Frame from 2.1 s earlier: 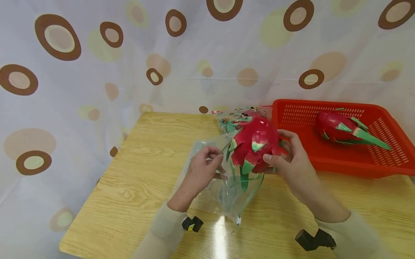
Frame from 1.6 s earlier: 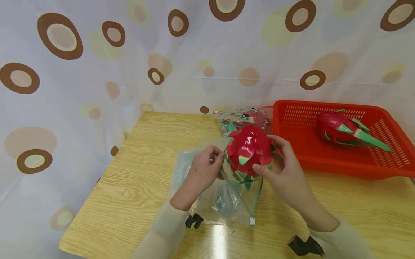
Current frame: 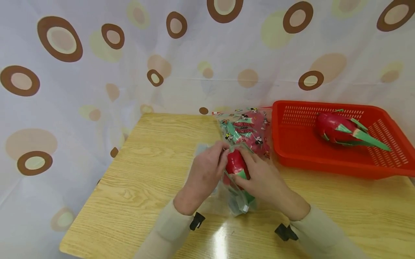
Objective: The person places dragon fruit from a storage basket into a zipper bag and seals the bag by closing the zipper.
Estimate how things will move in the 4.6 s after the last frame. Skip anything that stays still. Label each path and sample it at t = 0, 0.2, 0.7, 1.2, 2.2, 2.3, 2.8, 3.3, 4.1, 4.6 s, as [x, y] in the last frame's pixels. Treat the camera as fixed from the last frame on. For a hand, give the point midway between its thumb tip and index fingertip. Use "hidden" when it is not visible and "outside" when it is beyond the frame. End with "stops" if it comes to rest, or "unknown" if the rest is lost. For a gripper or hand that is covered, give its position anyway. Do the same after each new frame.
red dragon fruit with green tips: [237, 167] [237, 166] [224, 152] [210, 157] [215, 159] [212, 158] [202, 158] [211, 156] [214, 163] [214, 163]
clear zipper bag with green dinosaur print: [227, 186] [223, 186] [209, 160] [207, 166] [213, 162] [213, 156] [205, 135] [213, 128] [217, 135] [219, 135]
left hand: [233, 149] [236, 151] [245, 162] [242, 158] [208, 136] [200, 128] [171, 102] [172, 89] [182, 98] [185, 96]
right hand: [239, 161] [239, 159] [239, 154] [232, 164] [253, 154] [250, 145] [247, 105] [258, 90] [262, 102] [299, 98]

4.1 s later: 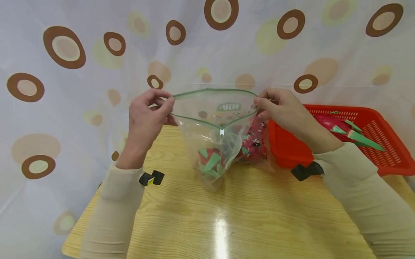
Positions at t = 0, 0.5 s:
right hand: [257, 105] [293, 100]

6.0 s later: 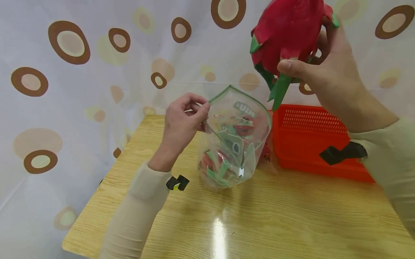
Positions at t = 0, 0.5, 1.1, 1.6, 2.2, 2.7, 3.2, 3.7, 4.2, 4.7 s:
red dragon fruit with green tips: [289, 35] [280, 30] [242, 93] [233, 115] [230, 123] [231, 129] [225, 135] [212, 146] [210, 150] [210, 145]
clear zipper bag with green dinosaur print: [233, 140] [234, 141] [232, 152] [230, 153] [229, 151] [229, 149] [226, 150] [222, 150] [220, 150] [220, 144]
left hand: [215, 107] [218, 108] [217, 110] [214, 107] [212, 107] [211, 109] [209, 109] [206, 110] [205, 111] [195, 109]
right hand: [296, 45] [288, 32] [249, 94] [243, 114] [240, 116] [237, 123] [233, 127] [234, 147] [227, 163] [240, 146]

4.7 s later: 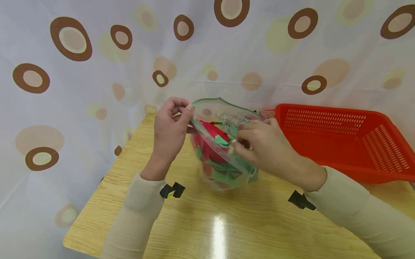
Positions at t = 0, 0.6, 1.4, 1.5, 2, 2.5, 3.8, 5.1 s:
red dragon fruit with green tips: [217, 173] [220, 174] [222, 173] [224, 172] [227, 174] stops
red dragon fruit with green tips: [213, 145] [200, 156] [201, 156] [202, 156] stops
clear zipper bag with green dinosaur print: [222, 144] [214, 146] [218, 143] [219, 143] [220, 142] [219, 145] [219, 142] [217, 142]
left hand: [198, 108] [185, 108] [178, 114] [175, 114] [175, 108] [173, 108] [237, 134] [273, 120]
right hand: [243, 145] [251, 118] [262, 109] [266, 108] [277, 104] [274, 112] [272, 110] [271, 117]

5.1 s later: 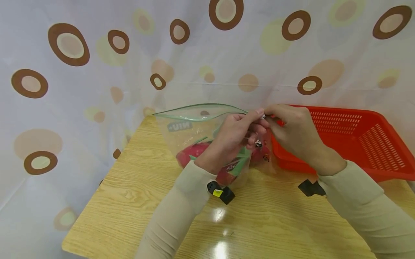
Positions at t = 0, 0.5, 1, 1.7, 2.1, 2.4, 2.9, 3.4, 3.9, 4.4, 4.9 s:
left hand: [267, 120] [263, 118] [263, 117] [243, 115] [230, 114] [216, 114] [195, 113] [175, 115] [174, 123] [197, 149] [198, 152]
right hand: [266, 117] [262, 116] [263, 115] [265, 116] [266, 117] [269, 118] [271, 117] [270, 117] [269, 116] [268, 115] [247, 149]

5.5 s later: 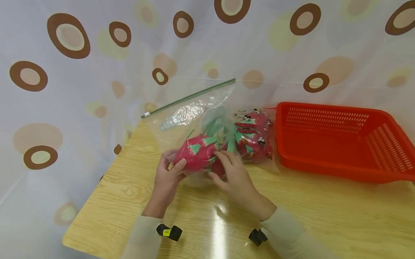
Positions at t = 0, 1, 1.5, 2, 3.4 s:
red dragon fruit with green tips: [219, 165] [216, 173] hidden hidden hidden
red dragon fruit with green tips: [197, 153] [219, 144] [223, 141] [216, 140] [207, 125]
clear zipper bag with green dinosaur print: [198, 135] [217, 144] [217, 144] [211, 149] [201, 134]
left hand: [189, 153] [213, 156] [211, 167] [190, 153] [194, 133]
right hand: [216, 161] [228, 146] [236, 143] [234, 146] [208, 154]

